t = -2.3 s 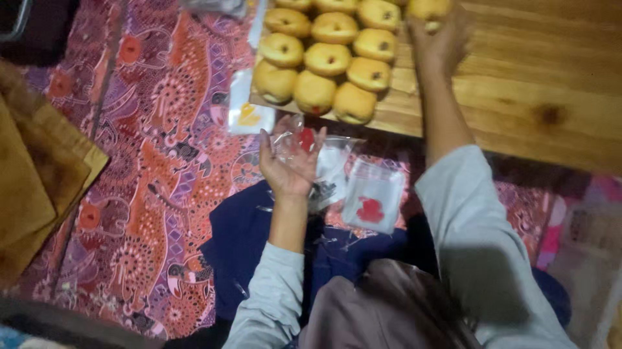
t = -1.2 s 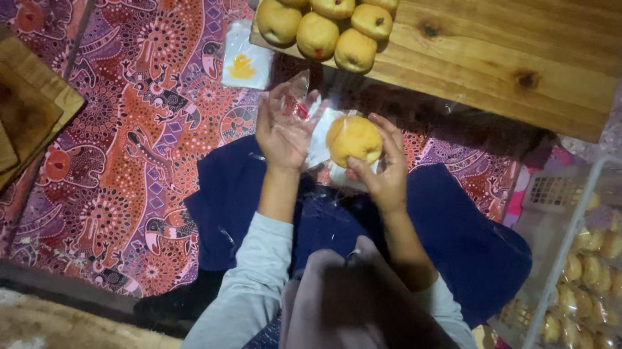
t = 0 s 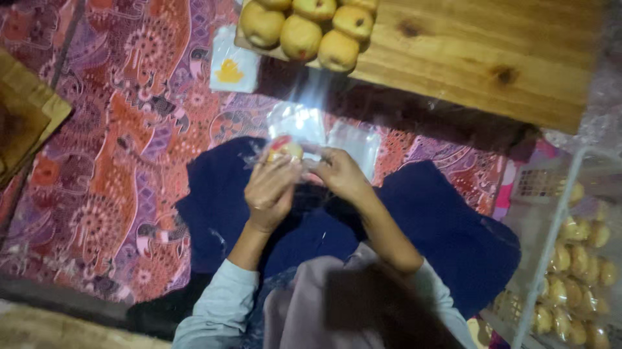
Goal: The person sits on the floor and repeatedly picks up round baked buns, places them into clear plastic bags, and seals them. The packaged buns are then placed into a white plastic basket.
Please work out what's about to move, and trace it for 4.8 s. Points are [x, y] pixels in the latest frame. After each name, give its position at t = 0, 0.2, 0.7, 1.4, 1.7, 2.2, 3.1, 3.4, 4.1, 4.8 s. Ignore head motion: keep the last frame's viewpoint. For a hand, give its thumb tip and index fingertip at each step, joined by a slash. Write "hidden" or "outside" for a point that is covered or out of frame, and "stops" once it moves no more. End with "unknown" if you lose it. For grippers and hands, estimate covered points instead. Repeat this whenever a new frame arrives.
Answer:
round golden bun: [286, 154] [275, 196] [280, 207] [283, 190] [281, 169] [259, 148] [331, 168] [406, 165] stops
clear bag with red logo: [285, 153] [274, 191] [277, 204] [281, 186] [278, 166] [258, 149] [330, 167] [403, 163] stops
clear bag with dark logo: hidden hidden hidden hidden hidden hidden hidden [312, 132] [314, 122] [303, 109]
left hand: [299, 174]/[301, 163] [257, 174]/[261, 169] [268, 186]/[270, 180] [260, 175]/[268, 176] [252, 167]/[256, 164] [242, 175]/[246, 187] [310, 160]/[310, 148] [310, 133]/[301, 115] [295, 110]/[290, 91] [272, 90]/[271, 84]
right hand: [309, 159]/[306, 142] [296, 177]/[297, 174] [283, 173]/[276, 154] [301, 166]/[292, 166] [308, 145]/[298, 159] [299, 152]/[308, 163] [339, 167]/[340, 153] [421, 157]/[422, 154] [340, 116]/[338, 99] [348, 93]/[363, 89]

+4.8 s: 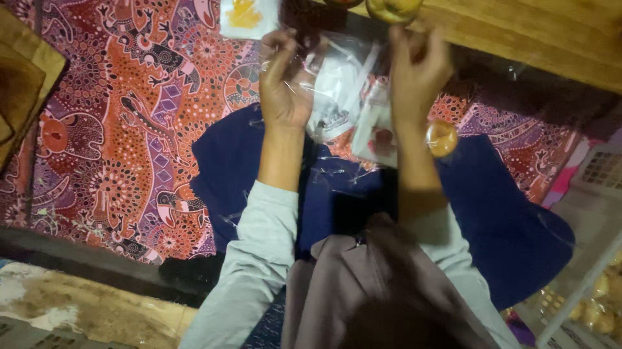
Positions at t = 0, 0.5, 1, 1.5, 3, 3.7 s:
round golden bun: [394, 8] [394, 8] [349, 95] [359, 66] [296, 194] [302, 173]
clear bag with dark logo: [326, 73] [295, 57] [314, 58] [355, 68] [294, 194] [301, 173]
left hand: [287, 47]/[286, 38] [258, 50]/[284, 31] [276, 56]/[288, 37] [373, 137]/[333, 103] [281, 158]/[285, 147] [257, 154]/[276, 146]
right hand: [383, 48]/[403, 42] [372, 33]/outside [357, 126]/[384, 81] [351, 99]/[379, 51] [292, 162]/[281, 149] [324, 146]/[307, 145]

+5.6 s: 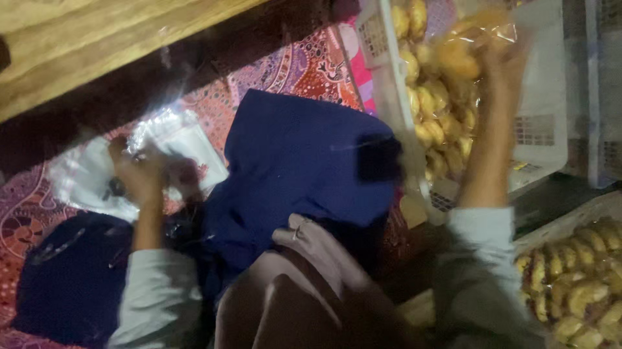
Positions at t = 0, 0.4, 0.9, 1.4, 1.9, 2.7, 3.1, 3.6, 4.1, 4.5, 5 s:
round golden bun: [489, 29] [478, 29] [472, 40] [472, 40] [472, 40] hidden hidden hidden hidden hidden hidden
clear bag with red logo: [491, 29] [478, 29] [472, 40] [472, 40] [472, 40] hidden hidden hidden hidden hidden hidden
round golden bun: [459, 57] [469, 37] [458, 46] [458, 46] [458, 46] hidden hidden hidden hidden hidden hidden
clear bag with dark logo: [459, 55] [469, 37] [458, 46] [458, 46] [458, 46] hidden hidden hidden hidden hidden hidden
round golden bun: hidden hidden hidden outside outside outside outside outside outside outside [107, 283]
clear bag with dark logo: [117, 179] [88, 190] [123, 163] [165, 154] [106, 187] outside outside outside [46, 328] [62, 335] [118, 264]
left hand: [150, 140]/[124, 134] [78, 184]/[74, 187] [112, 166]/[111, 159] [215, 162]/[221, 140] [95, 162]/[78, 157] outside outside [86, 253]/[39, 243] [36, 317]/[44, 310] [55, 309]/[48, 302] [31, 333]/[1, 338]
right hand: [480, 45]/[525, 31] [455, 44]/[480, 30] [447, 72]/[458, 71] [241, 133]/[233, 89] [145, 197]/[118, 193] outside [9, 243]/outside [22, 229]/outside [63, 322]/[70, 311] [60, 307]/[12, 314] [130, 250]/[124, 237]

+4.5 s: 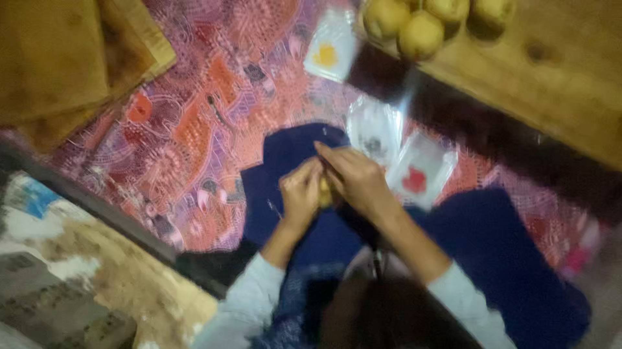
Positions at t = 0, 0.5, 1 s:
round golden bun: [326, 192] [343, 187] [349, 163]
clear bag with dark logo: [326, 189] [339, 180] [339, 164]
left hand: [317, 168]/[319, 159] [325, 170]/[299, 151] [319, 166]/[319, 177]
right hand: [330, 172]/[324, 149] [351, 181]/[345, 168] [371, 162]/[374, 170]

